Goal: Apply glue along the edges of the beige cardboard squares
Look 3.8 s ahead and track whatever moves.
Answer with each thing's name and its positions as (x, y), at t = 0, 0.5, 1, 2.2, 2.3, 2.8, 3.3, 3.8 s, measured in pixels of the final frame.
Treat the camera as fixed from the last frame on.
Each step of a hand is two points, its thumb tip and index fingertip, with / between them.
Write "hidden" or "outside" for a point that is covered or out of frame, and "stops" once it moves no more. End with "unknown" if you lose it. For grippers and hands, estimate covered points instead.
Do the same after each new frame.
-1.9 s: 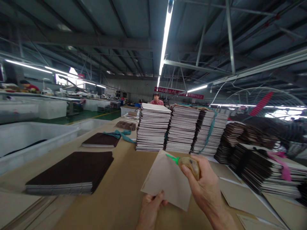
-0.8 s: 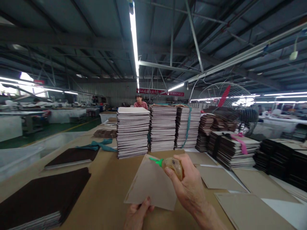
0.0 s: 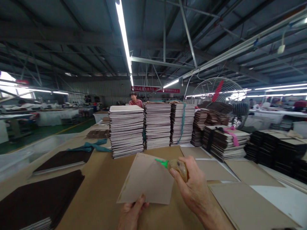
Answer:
glue bottle with green nozzle: (177, 169) (189, 172) (193, 171) (197, 177) (195, 175) (198, 187) (193, 192) (194, 203)
right hand: (176, 169)/(179, 162) (186, 172)/(189, 166) (191, 172)/(193, 168) (192, 176)/(195, 173) (192, 177)/(195, 174) (195, 186)/(199, 180) (190, 195)/(193, 190) (190, 202)/(192, 196)

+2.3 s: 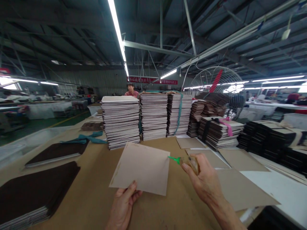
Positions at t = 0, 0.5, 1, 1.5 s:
glue bottle with green nozzle: (190, 164) (192, 174) (187, 180) (187, 189)
right hand: (186, 166)/(190, 163) (190, 174)/(193, 169) (185, 182)/(188, 177) (184, 188)/(186, 183)

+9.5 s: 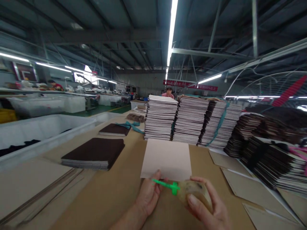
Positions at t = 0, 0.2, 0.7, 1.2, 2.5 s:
glue bottle with green nozzle: hidden (180, 181) (171, 182) (172, 183) (172, 191)
beige cardboard square: (167, 160) (169, 160) (172, 163) (172, 164) (173, 167)
left hand: (161, 172)/(160, 169) (163, 173)/(164, 167) (165, 176)/(165, 169) (168, 178)/(169, 172) (169, 178)/(171, 174)

